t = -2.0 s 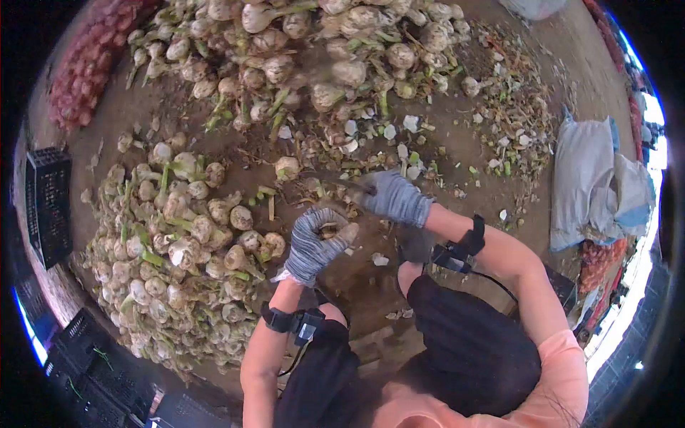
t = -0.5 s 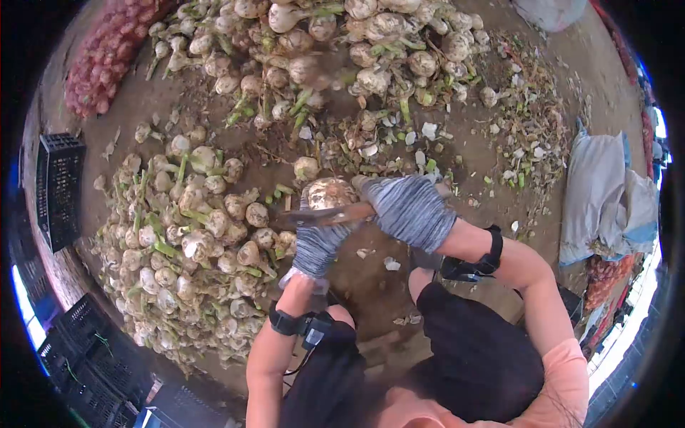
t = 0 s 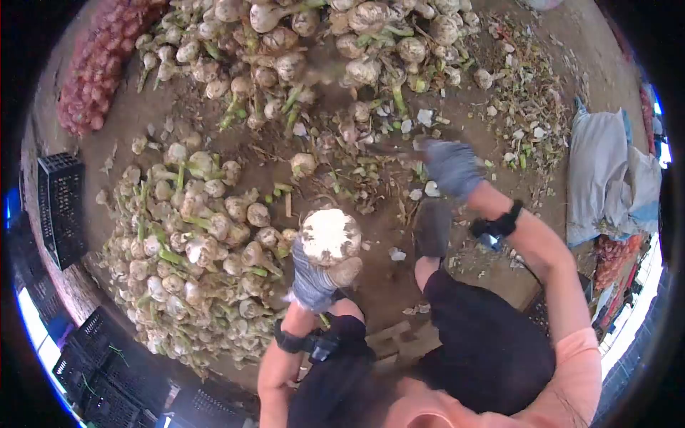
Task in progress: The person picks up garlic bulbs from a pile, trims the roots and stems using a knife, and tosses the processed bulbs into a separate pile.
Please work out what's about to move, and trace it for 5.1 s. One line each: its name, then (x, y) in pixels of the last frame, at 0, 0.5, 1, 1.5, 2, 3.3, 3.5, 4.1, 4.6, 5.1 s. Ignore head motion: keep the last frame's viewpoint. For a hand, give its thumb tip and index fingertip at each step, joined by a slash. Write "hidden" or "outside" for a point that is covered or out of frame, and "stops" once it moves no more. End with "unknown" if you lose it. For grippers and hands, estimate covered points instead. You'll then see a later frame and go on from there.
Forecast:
knife: (398, 153) (353, 183) (347, 78) (360, 150) (355, 218) (355, 110) (350, 164) (368, 203) (349, 179) (402, 95)
garlic bulb: (330, 235) (359, 228) hidden hidden hidden hidden hidden hidden hidden hidden
garlic bulb: hidden hidden (360, 65) (335, 190) (347, 206) hidden hidden hidden hidden hidden
garlic bulb: hidden hidden hidden hidden hidden (351, 137) (341, 187) (350, 206) (358, 226) hidden
left hand: (321, 225)/(330, 206) (384, 239)/(372, 228) (173, 287)/(127, 279) (364, 204)/(330, 169) (360, 226)/(344, 203) (329, 234)/(297, 201) (365, 195)/(345, 174) (369, 222)/(355, 197) (381, 231)/(370, 228) (158, 311)/(135, 303)
right hand: (423, 162)/(424, 154) (376, 195)/(385, 187) (363, 87)/(365, 62) (365, 180)/(368, 163) (391, 200)/(388, 191) (353, 157)/(365, 131) (361, 201)/(363, 173) (401, 188)/(395, 176) (369, 189)/(373, 177) (399, 109)/(410, 95)

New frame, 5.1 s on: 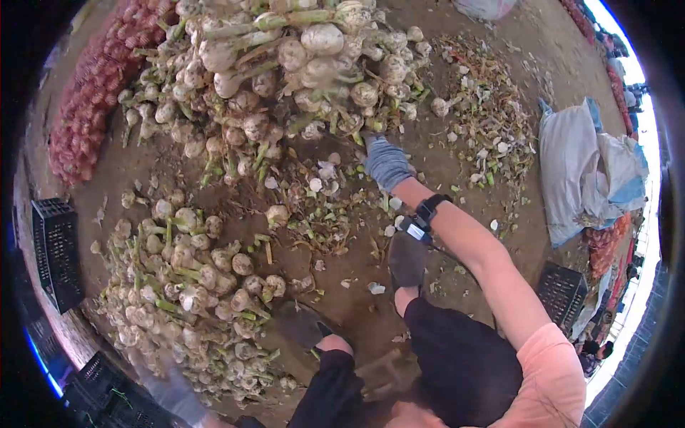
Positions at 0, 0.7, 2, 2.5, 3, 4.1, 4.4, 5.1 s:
knife: (361, 139) (328, 236) (382, 208) (309, 42) (344, 180) (351, 222) (384, 202) (299, 141)
garlic bulb: (349, 123) (315, 228) (287, 288) hidden hidden hidden hidden hidden
garlic bulb: (322, 40) (322, 40) (322, 40) (322, 35) (324, 220) (329, 266) (305, 280) hidden
garlic bulb: hidden hidden hidden hidden (349, 36) (349, 36) (349, 36) (292, 179)
left hand: (159, 353)/(137, 347) (334, 246)/(307, 220) (304, 282)/(292, 280) (237, 281)/(209, 262) (346, 238)/(304, 202) (348, 269)/(335, 254) (326, 279)/(312, 276) (323, 214)/(275, 179)
right hand: (360, 153)/(369, 137) (356, 236)/(348, 216) (375, 216)/(382, 207) (316, 57)/(328, 27) (334, 230)/(335, 198) (366, 231)/(371, 223) (377, 214)/(386, 211) (297, 189)/(311, 143)

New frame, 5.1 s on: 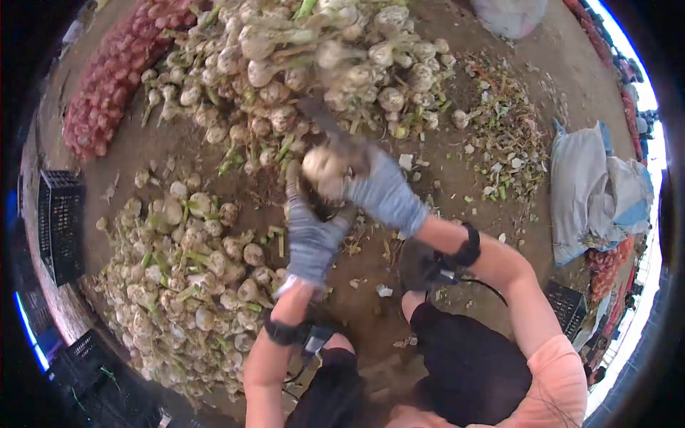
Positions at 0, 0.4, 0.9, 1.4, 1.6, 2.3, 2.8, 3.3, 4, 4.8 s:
knife: (334, 134) (321, 248) (376, 212) (394, 207) (412, 135) (350, 177) (332, 248) (380, 231) (349, 184) (337, 256)
garlic bulb: (324, 169) (323, 234) (327, 258) (310, 288) (170, 317) hidden hidden hidden hidden hidden
garlic bulb: hidden hidden hidden hidden hidden (338, 217) (331, 236) (336, 264) hidden hidden
garlic bulb: hidden hidden hidden hidden hidden hidden (345, 205) (345, 205) (346, 205) (335, 240)
left hand: (348, 207)/(303, 170) (345, 253)/(327, 228) (357, 274)/(327, 239) (330, 286)/(319, 281) (191, 317)/(156, 306) (365, 235)/(327, 190) (350, 252)/(339, 229) (361, 274)/(348, 263) (233, 319)/(191, 301) (354, 252)/(334, 229)
right hand: (329, 179)/(343, 138) (359, 236)/(350, 216) (392, 220)/(392, 210) (391, 216)/(399, 210) (397, 146)/(405, 129) (354, 212)/(353, 202) (366, 234)/(366, 227) (380, 235)/(382, 223) (350, 205)/(363, 191) (371, 244)/(364, 231)

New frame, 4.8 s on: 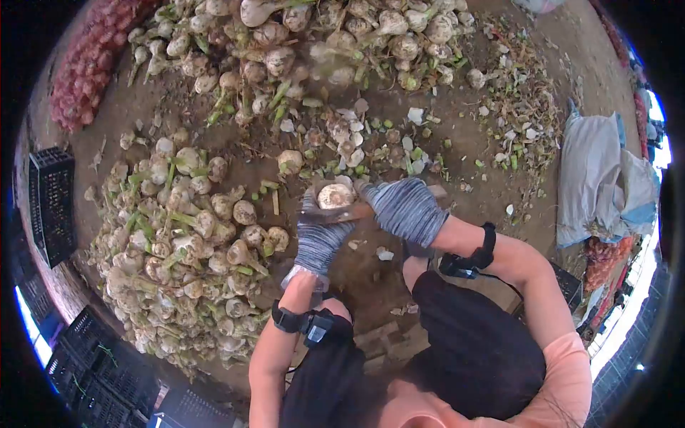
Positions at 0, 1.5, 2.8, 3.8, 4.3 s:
knife: (337, 215) (406, 8) (414, 148) (397, 165) (446, 103)
garlic bulb: hidden hidden (334, 123) (343, 208) (183, 256)
left hand: (356, 211)/(333, 185) (164, 293)/(113, 290) (342, 121)/(333, 105) (368, 222)/(355, 202) (201, 256)/(176, 243)
right hand: (376, 203)/(368, 188) (391, 34)/(400, 28) (406, 155)/(407, 143) (395, 174)/(395, 162) (433, 113)/(443, 100)

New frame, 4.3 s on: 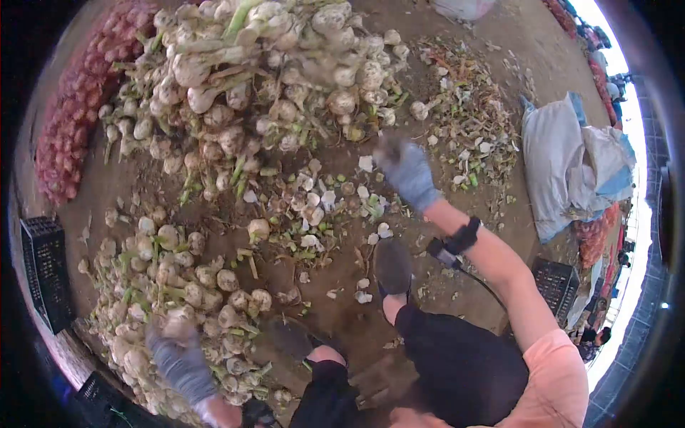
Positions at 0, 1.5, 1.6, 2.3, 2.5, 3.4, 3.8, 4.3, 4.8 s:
knife: (387, 148) (330, 258) (362, 209) (380, 187) (390, 95) (300, 265) (357, 217) (343, 232) (362, 116)
garlic bulb: (330, 18) (308, 271) (307, 292) (212, 323) (153, 339) hidden hidden hidden hidden
garlic bulb: hidden hidden hidden (329, 18) (329, 18) (301, 249) (301, 275) (304, 292) hidden
left hand: (193, 324)/(170, 315) (304, 277)/(308, 258) (318, 291)/(304, 265) (222, 319)/(206, 317) (165, 343)/(139, 333) (317, 264)/(309, 245) (326, 284)/(303, 264) (321, 293)/(312, 292) (229, 326)/(199, 303)
right hand: (376, 162)/(385, 145) (362, 229)/(357, 222) (378, 216)/(377, 208) (372, 192)/(382, 183) (373, 109)/(387, 94) (333, 255)/(331, 243) (378, 223)/(380, 211) (355, 242)/(360, 230) (358, 127)/(369, 117)

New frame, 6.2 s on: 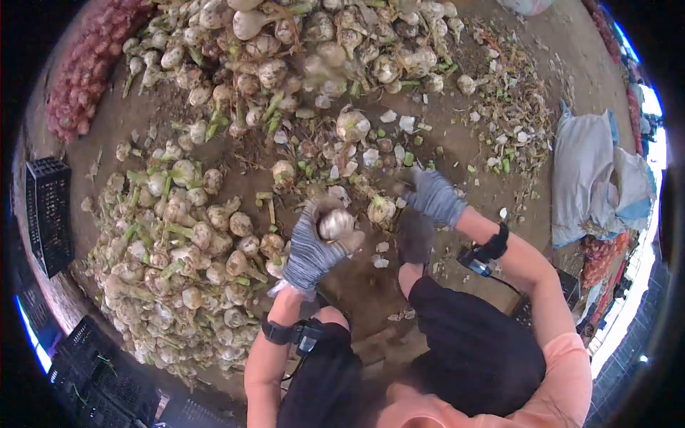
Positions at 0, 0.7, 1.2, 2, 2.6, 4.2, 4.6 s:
knife: (396, 182) (362, 101) (339, 187) (332, 227) (353, 191) (330, 223) (354, 228)
garlic bulb: (335, 224) (128, 330) hidden hidden hidden hidden hidden
garlic bulb: (352, 125) (356, 123) (318, 203) (327, 224) (346, 248) hidden hidden
garlic bulb: (381, 210) (381, 210) hidden hidden hidden (324, 208) (345, 229)
left hand: (359, 235)/(338, 208) (146, 320)/(116, 316) (321, 209)/(324, 198) (349, 240)/(323, 214) (353, 248)/(345, 242) (352, 228)/(335, 204) (343, 239)/(353, 222)
right hand: (400, 196)/(401, 179) (354, 125)/(366, 136) (343, 227)/(344, 193) (377, 204)/(375, 195) (370, 203)/(372, 190) (369, 203)/(371, 193) (389, 200)/(391, 190)

